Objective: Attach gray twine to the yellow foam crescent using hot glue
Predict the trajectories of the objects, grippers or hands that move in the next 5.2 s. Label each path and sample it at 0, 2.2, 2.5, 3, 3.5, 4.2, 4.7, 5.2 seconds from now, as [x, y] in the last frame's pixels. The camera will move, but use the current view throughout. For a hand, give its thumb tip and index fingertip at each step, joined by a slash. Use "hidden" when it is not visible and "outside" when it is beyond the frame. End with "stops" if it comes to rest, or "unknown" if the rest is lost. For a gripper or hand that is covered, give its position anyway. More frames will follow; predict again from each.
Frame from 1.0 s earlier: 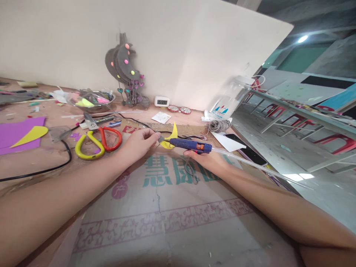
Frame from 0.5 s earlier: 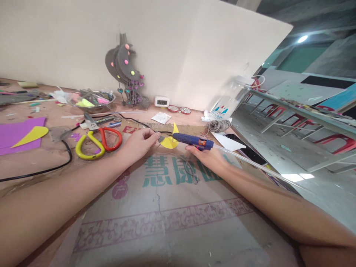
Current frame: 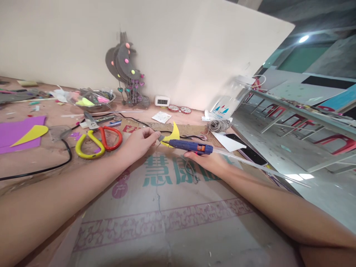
blue hot glue gun: [192, 147] [174, 109] stops
yellow foam crescent with gray tip: [172, 138] [171, 126] [168, 122] [172, 128] [173, 138] [174, 144] stops
short piece of gray twine: [191, 170] [191, 170] hidden hidden hidden hidden [182, 144] [183, 145]
left hand: [160, 133]/[154, 143] [160, 128]/[157, 133] [159, 126]/[155, 132] [161, 133]/[156, 137] [165, 138]/[166, 136] [168, 147]/[167, 140] [168, 145]/[168, 140] [169, 144]/[167, 141]
right hand: [183, 153]/[189, 152] [183, 117]/[177, 120] [159, 155]/[156, 142] [165, 137]/[164, 141] [176, 123]/[171, 132] [176, 123]/[170, 131] [177, 121]/[174, 125] [176, 122]/[174, 126]

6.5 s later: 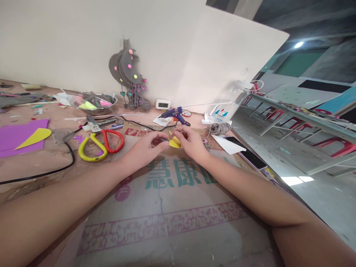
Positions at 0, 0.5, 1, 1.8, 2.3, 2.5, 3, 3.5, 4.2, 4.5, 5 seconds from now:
yellow foam crescent with gray tip: [175, 142] [175, 144] [175, 142] [175, 147] stops
left hand: [168, 143]/[169, 138] [169, 146]/[169, 141] [169, 147]/[168, 141] [168, 150]/[170, 143] [169, 149]/[172, 142] [164, 136]/[168, 140] [162, 136]/[160, 138] [157, 131]/[157, 141] [165, 147]/[171, 142] [165, 146]/[171, 142] [163, 143]/[169, 133]
right hand: [176, 132]/[174, 134] [178, 128]/[178, 129] [179, 131]/[177, 131] [176, 139]/[173, 141] [175, 140]/[172, 142] [174, 140]/[172, 142] [173, 140]/[171, 141] [174, 139]/[172, 141] stops

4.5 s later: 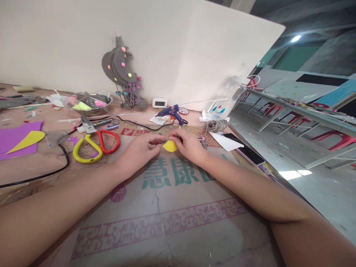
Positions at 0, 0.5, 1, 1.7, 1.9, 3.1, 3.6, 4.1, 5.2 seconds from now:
yellow foam crescent with gray tip: [170, 146] [170, 146] [169, 149] [173, 147] [174, 144] [163, 147] [173, 134] [170, 137] [163, 152]
short piece of gray twine: hidden hidden hidden hidden hidden [184, 137] hidden hidden [166, 144]
left hand: [161, 145]/[167, 140] [159, 142]/[165, 132] [162, 142]/[155, 150] [159, 138]/[157, 145] [158, 135]/[156, 143] [153, 128]/[154, 130] [157, 132]/[155, 135] [157, 134]/[159, 133] [156, 131]/[154, 137]
right hand: [172, 137]/[170, 138] [172, 137]/[170, 138] [170, 140]/[169, 141] [181, 130]/[175, 128] [175, 137]/[171, 130] [184, 124]/[179, 127] [183, 126]/[176, 132] [172, 141]/[172, 138] [182, 125]/[180, 116]

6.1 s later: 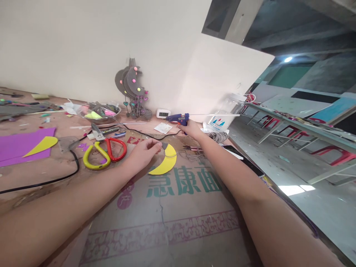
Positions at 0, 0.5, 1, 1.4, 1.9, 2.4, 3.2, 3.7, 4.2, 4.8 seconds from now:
blue hot glue gun: [179, 119] [197, 137] [189, 151] [188, 153] [187, 153] [187, 153] [188, 153] [187, 152] stops
right hand: [178, 126]/[180, 127] [192, 140]/[190, 149] [183, 156]/[187, 156] [181, 158]/[185, 158] [180, 158]/[186, 157] [180, 158]/[185, 158] [180, 158]/[187, 158] [181, 158]/[183, 156] [182, 156]/[182, 155] [182, 155]/[180, 150]

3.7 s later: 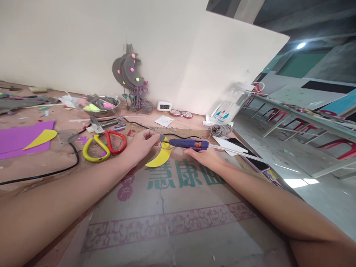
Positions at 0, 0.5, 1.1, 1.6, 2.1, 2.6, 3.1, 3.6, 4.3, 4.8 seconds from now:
blue hot glue gun: [189, 144] [190, 143] [191, 142] [191, 141] [200, 128] [186, 109] [176, 115] stops
right hand: [182, 150]/[185, 148] [183, 148]/[184, 147] [184, 147]/[182, 142] [184, 146]/[182, 141] [194, 131]/[196, 144] [182, 115]/[185, 116] [179, 120]/[181, 120] [185, 123]/[188, 117] [174, 145]/[170, 132] [171, 150]/[172, 147]

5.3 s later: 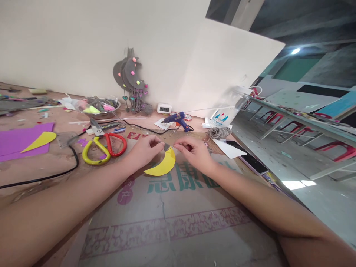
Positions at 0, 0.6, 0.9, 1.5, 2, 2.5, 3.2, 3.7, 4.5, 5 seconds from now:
yellow foam crescent with gray tip: [165, 164] [164, 161] [163, 164] [162, 166] [162, 168] [163, 168] [178, 160] [179, 163] [178, 163] [175, 161]
left hand: [165, 144]/[162, 148] [164, 141]/[163, 145] [166, 142]/[164, 148] [167, 144]/[163, 151] [169, 146]/[164, 153] [169, 145]/[164, 152] [168, 145]/[168, 145] [169, 147]/[169, 148] [168, 145]/[166, 150] [157, 133]/[154, 142]
right hand: [175, 145]/[174, 147] [174, 148]/[172, 150] [174, 150]/[173, 154] [175, 146]/[176, 150] [176, 146]/[176, 149] [179, 141]/[175, 142] [178, 142]/[180, 149] [175, 146]/[179, 153] stops

